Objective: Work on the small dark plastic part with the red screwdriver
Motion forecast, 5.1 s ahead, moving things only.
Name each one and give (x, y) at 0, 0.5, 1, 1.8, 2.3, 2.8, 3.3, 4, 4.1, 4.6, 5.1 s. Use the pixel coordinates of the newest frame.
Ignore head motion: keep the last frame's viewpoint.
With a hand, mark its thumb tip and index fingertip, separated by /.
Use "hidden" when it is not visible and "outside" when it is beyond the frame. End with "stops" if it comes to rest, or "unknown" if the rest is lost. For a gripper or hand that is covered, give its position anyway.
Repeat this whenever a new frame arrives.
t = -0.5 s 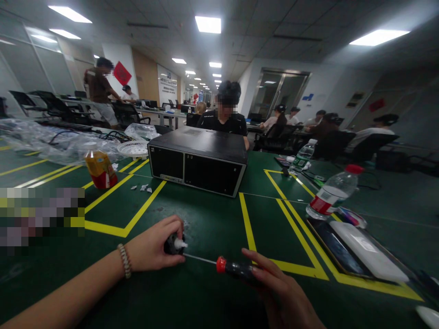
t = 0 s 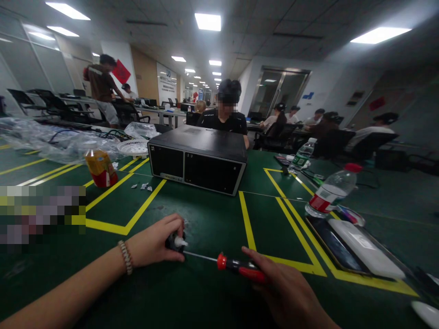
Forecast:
red and black screwdriver: (228, 264) (231, 264) (231, 263) (231, 259) (231, 254) (230, 258) (229, 258) (230, 256) (230, 255) (230, 263) (229, 256)
right hand: (264, 278)/(250, 252) (264, 280)/(258, 241) (262, 275)/(254, 254) (263, 268)/(261, 249) (265, 270)/(258, 247) (261, 264)/(256, 252) (261, 265)/(256, 247) (258, 265)/(254, 245) (260, 263)/(258, 247) (258, 271)/(252, 259) (260, 271)/(254, 247)

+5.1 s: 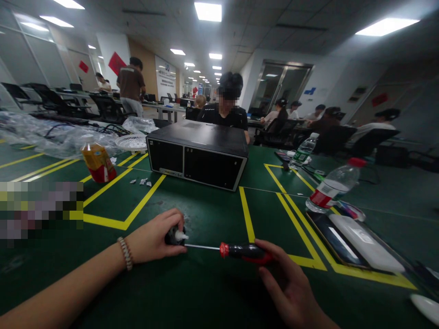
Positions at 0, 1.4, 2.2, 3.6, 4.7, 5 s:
right hand: (262, 265)/(256, 242) (261, 255)/(257, 238) (262, 258)/(257, 244) (265, 259)/(259, 246) (265, 257)/(264, 243) (264, 259)/(261, 242)

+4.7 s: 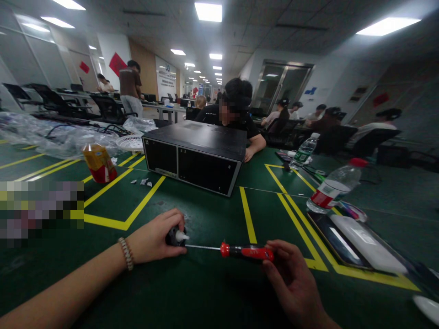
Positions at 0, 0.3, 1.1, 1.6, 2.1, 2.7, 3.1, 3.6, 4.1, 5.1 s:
right hand: (266, 257)/(265, 243) (265, 260)/(262, 242) (266, 257)/(264, 252) (273, 259)/(266, 246) (272, 260)/(267, 252) (270, 259)/(268, 256) (271, 260)/(266, 248) (267, 259)/(266, 251) (268, 260)/(262, 248) (269, 263)/(260, 246)

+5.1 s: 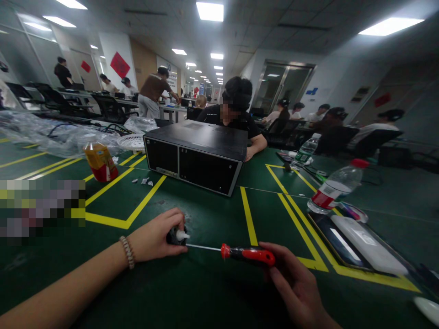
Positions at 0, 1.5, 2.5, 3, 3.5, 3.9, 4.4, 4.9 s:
right hand: (270, 263)/(260, 246) (268, 262)/(263, 246) (269, 261)/(265, 256) (265, 257)/(262, 257) (265, 259)/(260, 247) (266, 260)/(262, 246) (267, 261)/(264, 253) (264, 257)/(257, 253)

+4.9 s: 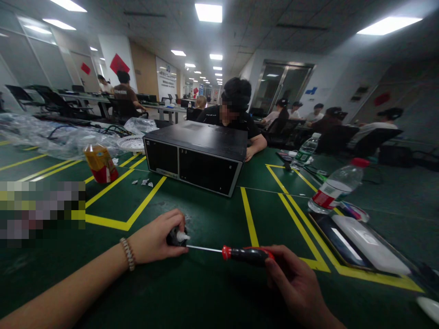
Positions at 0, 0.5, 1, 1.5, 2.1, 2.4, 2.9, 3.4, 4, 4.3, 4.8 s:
right hand: (265, 258)/(258, 254) (266, 256)/(265, 258) (266, 255)/(260, 241) (267, 257)/(262, 252) (269, 260)/(262, 247) (267, 257)/(261, 257) (269, 257)/(263, 250) (269, 256)/(260, 243) stops

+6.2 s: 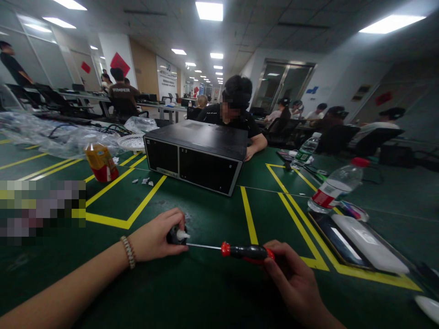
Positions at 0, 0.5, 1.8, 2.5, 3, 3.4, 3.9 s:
right hand: (266, 257)/(262, 256) (264, 254)/(261, 243) (264, 257)/(259, 240) (263, 254)/(260, 243) (262, 254)/(261, 242) (263, 256)/(259, 235) (261, 252)/(257, 251)

